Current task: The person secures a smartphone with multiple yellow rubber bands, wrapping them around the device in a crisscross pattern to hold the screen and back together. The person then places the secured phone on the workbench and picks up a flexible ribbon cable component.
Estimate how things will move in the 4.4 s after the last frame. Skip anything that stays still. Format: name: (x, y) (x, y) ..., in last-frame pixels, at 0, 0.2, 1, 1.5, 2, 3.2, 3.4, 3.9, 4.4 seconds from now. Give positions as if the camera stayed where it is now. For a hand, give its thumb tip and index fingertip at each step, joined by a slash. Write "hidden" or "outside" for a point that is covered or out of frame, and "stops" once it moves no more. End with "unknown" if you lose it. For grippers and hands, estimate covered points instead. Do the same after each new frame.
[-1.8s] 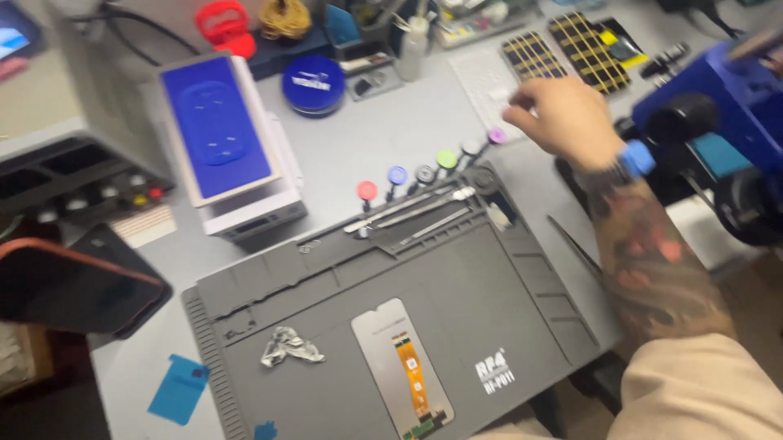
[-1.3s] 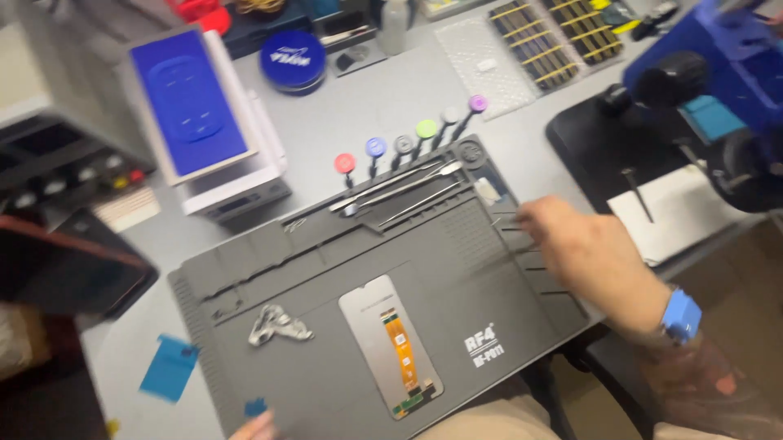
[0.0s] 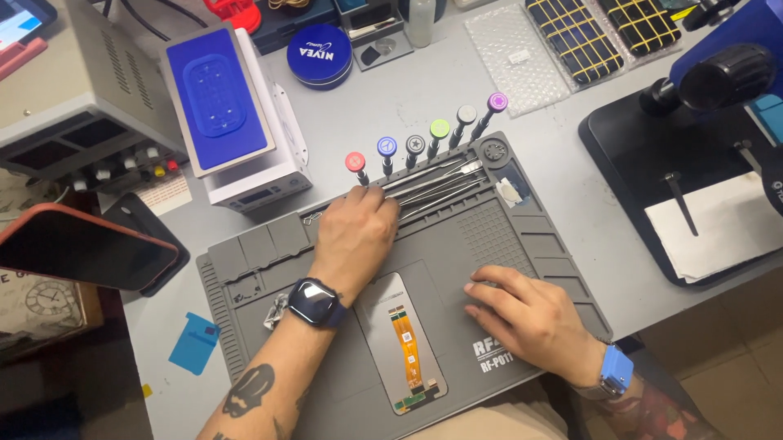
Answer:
blue protective film: (194, 343) (194, 343) (194, 343) (194, 343) (194, 343) (194, 343) (194, 343) (197, 344) (209, 333)
left hand: (380, 208)/(382, 221) (387, 210)/(378, 221) (351, 215)/(347, 213) (258, 260)/(258, 251) (172, 364)/(163, 346) (268, 392)/(259, 391) (218, 377)/(214, 373) (169, 352)/(134, 345) (197, 353)/(186, 358)
right hand: (471, 306)/(473, 290) (484, 274)/(483, 247) (478, 164)/(480, 157) (466, 176)/(467, 164) (413, 233)/(410, 219) (300, 109)/(319, 98) (363, 303)/(367, 275) (477, 313)/(474, 293) (474, 321)/(474, 301)

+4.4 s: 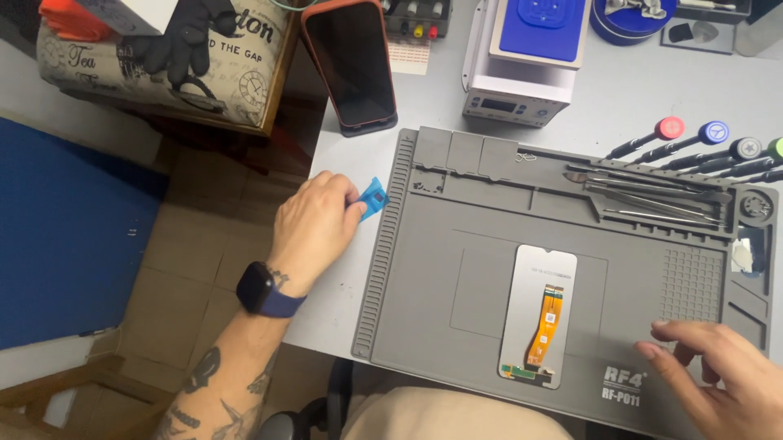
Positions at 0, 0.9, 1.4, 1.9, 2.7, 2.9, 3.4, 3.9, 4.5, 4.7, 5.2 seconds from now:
phone screen with orange flex cable: (537, 317) (537, 317) (537, 317) (537, 317) (556, 307) (569, 322) (592, 292) (600, 291) (553, 285) (563, 289) (598, 289)
blue protective film: (371, 198) (306, 170) hidden hidden hidden hidden hidden hidden hidden hidden hidden
left hand: (361, 208)/(350, 206) (303, 169)/(297, 164) (353, 130)/(356, 126) (354, 127)/(357, 123) (277, 174)/(280, 165) (266, 196)/(271, 193) (565, 301)/(557, 272) (590, 312)/(582, 252) (522, 248)/(596, 268) (527, 255)/(599, 275) (595, 337)/(567, 262)
right hand: (644, 347)/(659, 330) (636, 341)/(650, 316) (645, 409)/(668, 387) (688, 436)/(700, 431) (542, 336)/(593, 277) (574, 309)/(583, 324) (620, 309)/(600, 303) (628, 315)/(602, 306) (645, 378)/(620, 385) (652, 364)/(628, 387) (641, 340)/(644, 306)

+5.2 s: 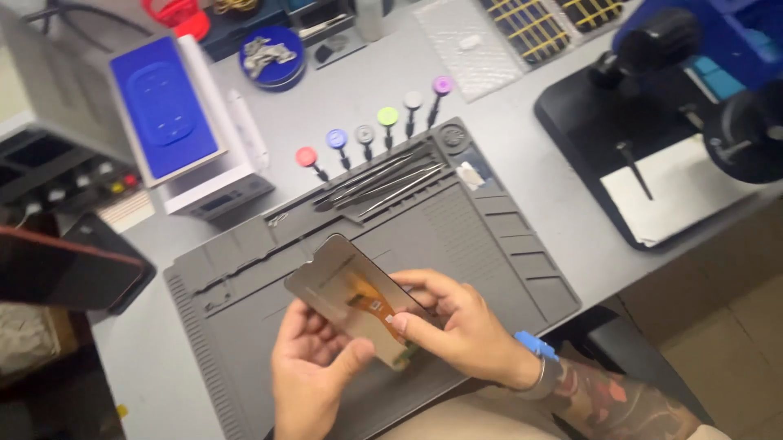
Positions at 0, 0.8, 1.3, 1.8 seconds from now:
phone screen with orange flex cable: (355, 301) (389, 333) (390, 325) (697, 169)
left hand: (370, 342)/(331, 291) (362, 365)/(355, 333) (374, 339)/(370, 324) (323, 368)/(315, 338)
right hand: (397, 320)/(389, 289) (441, 331)/(438, 319) (482, 318)/(473, 311) (746, 220)/(740, 216)

